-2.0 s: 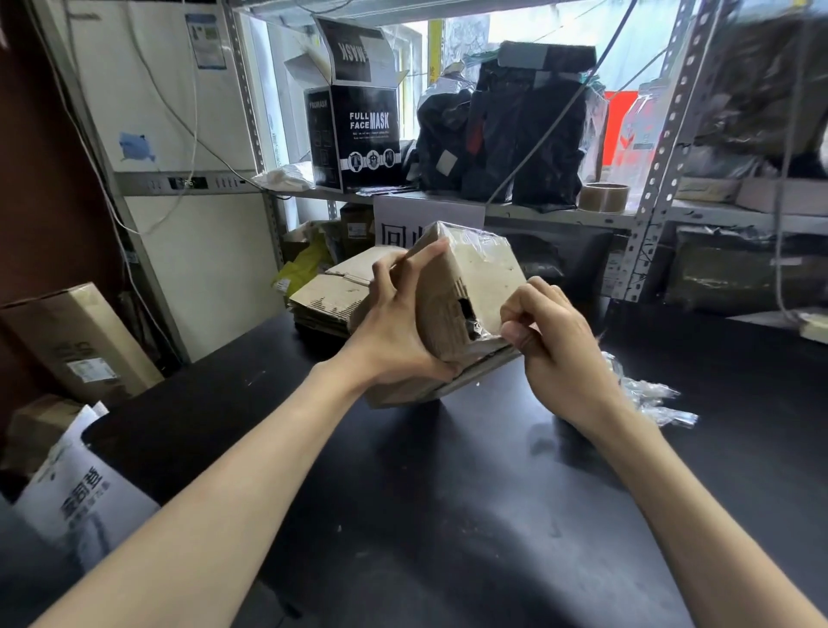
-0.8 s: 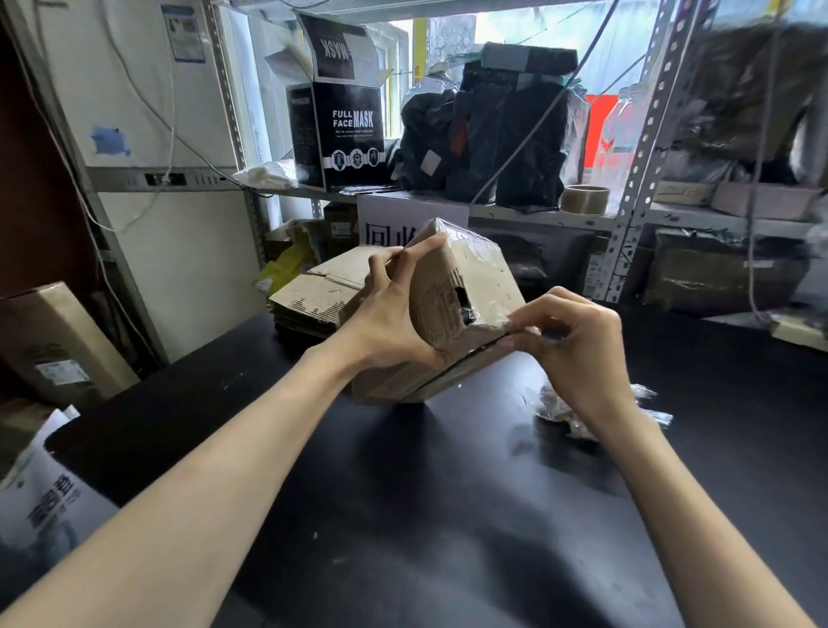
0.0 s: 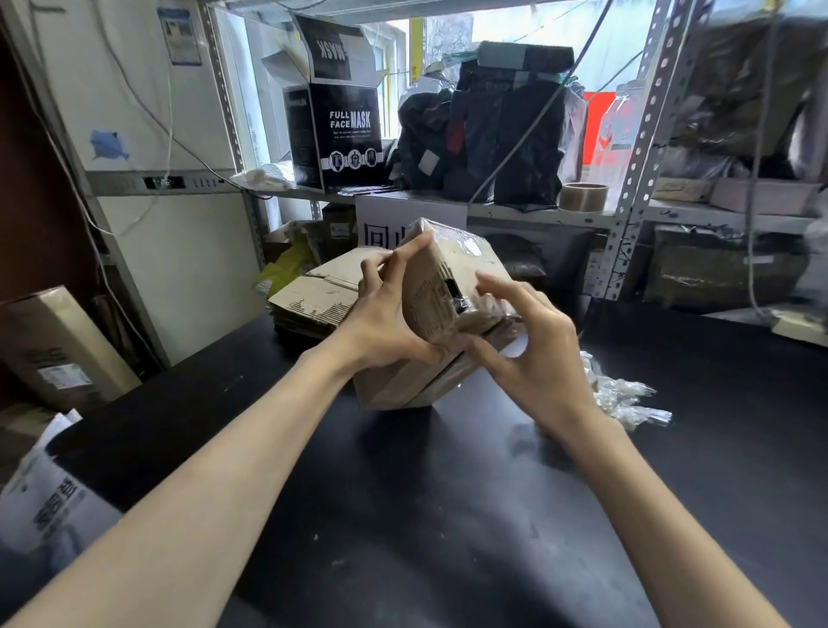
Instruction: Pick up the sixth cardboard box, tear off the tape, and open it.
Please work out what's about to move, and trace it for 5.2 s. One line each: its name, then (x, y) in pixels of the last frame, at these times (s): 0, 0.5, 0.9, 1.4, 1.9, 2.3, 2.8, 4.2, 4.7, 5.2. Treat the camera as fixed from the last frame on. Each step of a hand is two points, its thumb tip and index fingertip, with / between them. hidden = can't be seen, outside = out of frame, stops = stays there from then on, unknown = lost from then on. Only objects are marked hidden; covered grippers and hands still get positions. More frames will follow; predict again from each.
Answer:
small brown cardboard box: (433, 315) (436, 319) (451, 320) (430, 322) (426, 326) (447, 323) (450, 323) (428, 338) (429, 346) (429, 329)
clear tape strip: (484, 315) (492, 309) (486, 313) (480, 318) (501, 297) (522, 340) (527, 343) (484, 315) (526, 279) (517, 266)
left hand: (448, 355)/(431, 232) (454, 354)/(431, 233) (480, 352)/(465, 236) (466, 349)/(438, 234) (443, 349)/(413, 237) (461, 370)/(437, 241) (467, 376)/(443, 243) (457, 327)/(385, 235) (443, 344)/(379, 239) (453, 361)/(413, 243)
right hand: (462, 339)/(475, 279) (485, 319)/(495, 284) (496, 294)/(519, 297) (483, 311)/(501, 316) (523, 287)/(529, 304) (555, 261)/(571, 295) (551, 315)/(547, 316) (484, 319)/(492, 321) (521, 290)/(527, 296) (538, 287)/(534, 271)

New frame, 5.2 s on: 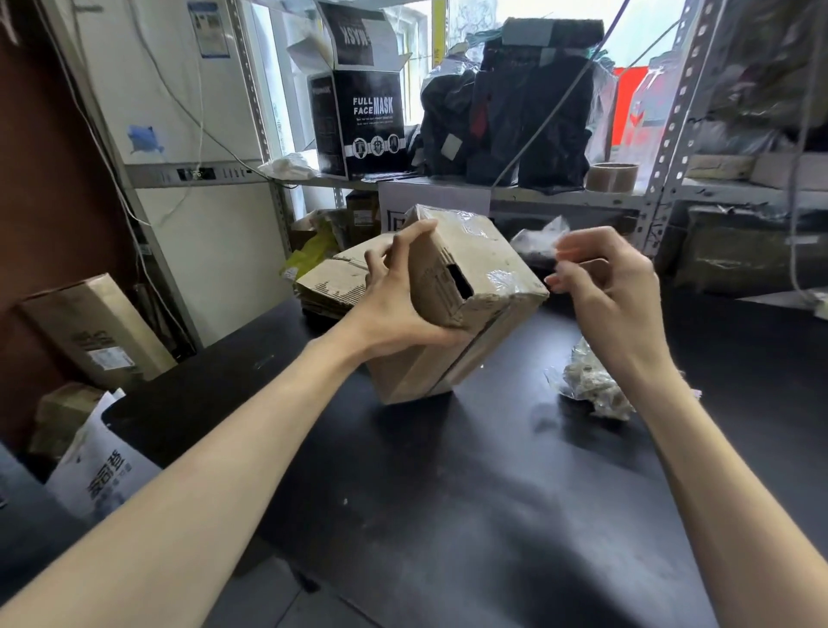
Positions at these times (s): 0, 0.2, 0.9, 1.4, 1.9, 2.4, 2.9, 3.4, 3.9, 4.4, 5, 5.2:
small brown cardboard box: (453, 306) (447, 309) (451, 311) (463, 300) (473, 302) (457, 313) (446, 314) (458, 328) (453, 324) (461, 327) (457, 307) (463, 316)
clear tape strip: (541, 242) (570, 267) (509, 283) (513, 297) (541, 295) (545, 287) (509, 272) (529, 293) (501, 294) (505, 299) (502, 300) (504, 308)
left hand: (477, 336)/(437, 222) (482, 280)/(436, 225) (512, 282)/(414, 199) (501, 289)/(442, 199) (514, 288)/(462, 199) (491, 335)/(395, 214) (464, 274)/(387, 252) (492, 295)/(415, 241) (475, 296)/(402, 247) (486, 303)/(401, 245) (470, 301)/(404, 251) (474, 314)/(418, 254)
right hand: (563, 262)/(558, 247) (544, 259)/(582, 278) (493, 284)/(512, 288) (505, 291)/(544, 282) (550, 297)/(552, 312) (559, 284)/(546, 284) (537, 280)/(534, 280) (509, 302)/(542, 297) (495, 282)/(508, 264) (496, 296)/(516, 287) (512, 311)/(518, 294) (508, 311)/(513, 290)

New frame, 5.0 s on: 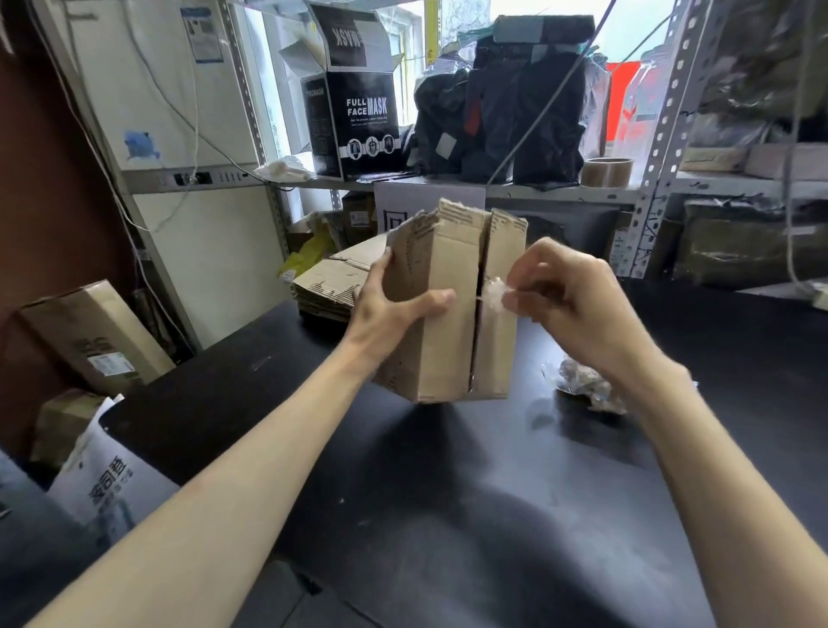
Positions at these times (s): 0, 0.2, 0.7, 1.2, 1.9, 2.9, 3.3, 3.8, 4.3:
small brown cardboard box: (450, 303) (457, 312) (450, 308) (471, 310) (461, 297) (470, 290) (470, 291) (464, 291) (438, 291)
clear tape strip: (494, 295) (496, 303) (496, 290) (507, 329) (503, 315) (503, 336) (506, 324) (497, 342) (495, 314)
left hand: (462, 297)/(397, 249) (466, 310)/(411, 252) (458, 305)/(398, 252) (473, 335)/(420, 256) (470, 311)/(408, 258) (480, 313)/(417, 266) (485, 308)/(420, 260) (487, 299)/(417, 265) (493, 287)/(391, 271)
right hand: (505, 306)/(510, 288) (500, 305)/(505, 285) (478, 313)/(507, 287) (510, 334)/(517, 331) (511, 322)/(504, 311) (535, 332)/(502, 338) (517, 322)/(511, 318) (512, 340)/(507, 349) (459, 331)/(484, 312)

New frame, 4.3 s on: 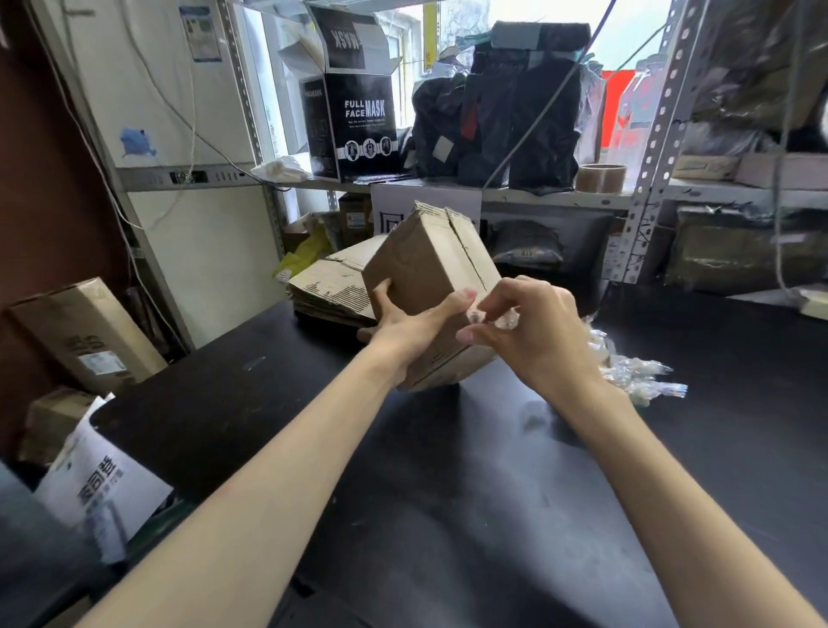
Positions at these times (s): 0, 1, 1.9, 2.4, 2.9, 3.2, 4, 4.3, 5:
small brown cardboard box: (433, 293) (435, 309) (426, 310) (422, 312) (422, 308) (425, 308) (427, 309) (419, 309) (429, 343)
clear tape strip: (489, 316) (517, 321) (506, 339) (484, 335) (545, 338) (569, 346) hidden hidden hidden
left hand: (487, 289)/(387, 272) (434, 283)/(397, 292) (450, 327)/(365, 254) (448, 330)/(365, 255) (445, 337)/(373, 255) (442, 335)/(377, 257) (451, 337)/(372, 257) (447, 333)/(363, 259) (355, 314)/(376, 267)
right hand: (454, 333)/(479, 313) (524, 319)/(554, 317) (523, 344)/(511, 321) (465, 330)/(479, 328) (547, 335)/(530, 321) (572, 342)/(572, 325) (523, 300)/(538, 290) (411, 361)/(460, 292) (511, 299)/(480, 321)

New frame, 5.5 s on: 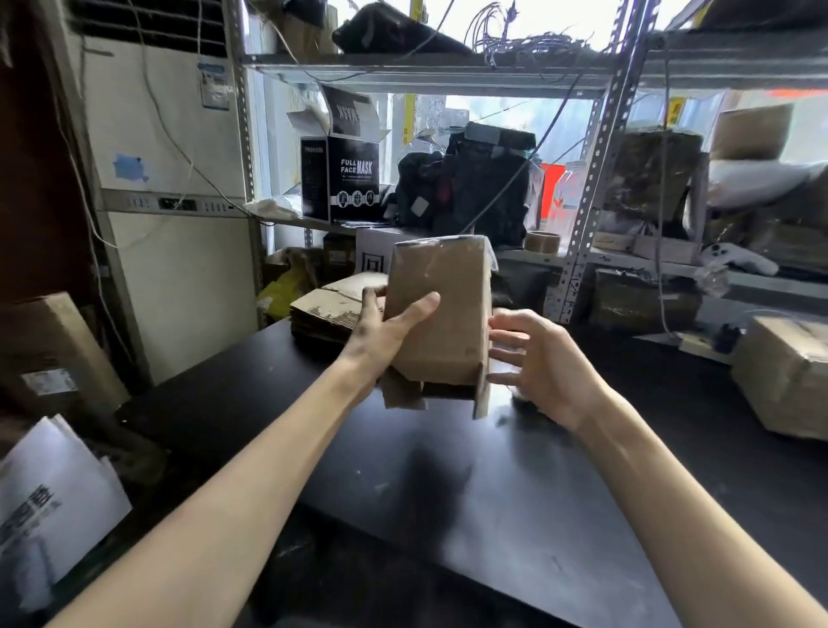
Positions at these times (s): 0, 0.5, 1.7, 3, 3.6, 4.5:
small brown cardboard box: (439, 324) (453, 339) (464, 353) (479, 369) (449, 356) (462, 364)
clear tape strip: (446, 243) (471, 294) (499, 341) (481, 338) (461, 322) (480, 334)
left hand: (442, 294)/(406, 292) (458, 366)/(415, 293) (440, 314)/(441, 288) (475, 385)/(449, 290) (461, 365)/(446, 277) (473, 373)/(457, 289)
right hand: (477, 328)/(483, 328) (484, 319)/(502, 284) (502, 346)/(467, 326) (504, 322)/(503, 340) (472, 306)/(474, 305) (503, 346)/(492, 323)

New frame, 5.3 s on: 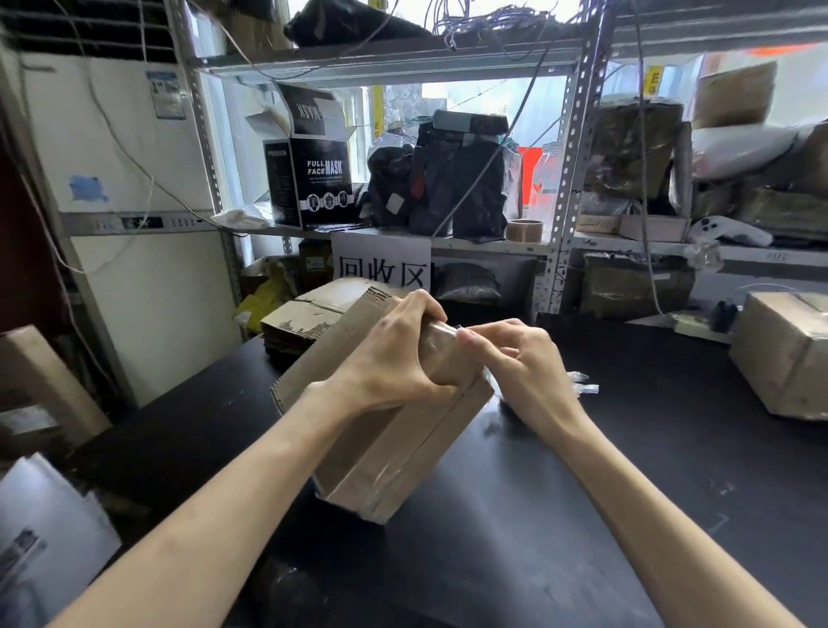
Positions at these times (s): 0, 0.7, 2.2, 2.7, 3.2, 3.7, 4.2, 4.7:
small brown cardboard box: (386, 408) (391, 403) (406, 388) (411, 387) stops
clear tape strip: (444, 331) (453, 339) (480, 347) (472, 354) (468, 340) (465, 362) (483, 387) (461, 366)
left hand: (454, 390)/(444, 323) (433, 395)/(432, 303) (428, 371)/(408, 295) (430, 379)/(420, 297) (436, 373)/(414, 296) (446, 372)/(420, 298) (457, 367)/(424, 295) (454, 364)/(423, 292)
right hand: (456, 332)/(456, 331) (461, 348)/(466, 341) (485, 368)/(501, 375) (482, 357)/(487, 344) (501, 339)/(496, 348) (469, 326)/(492, 364) (480, 403)/(497, 343) (450, 395)/(470, 357)

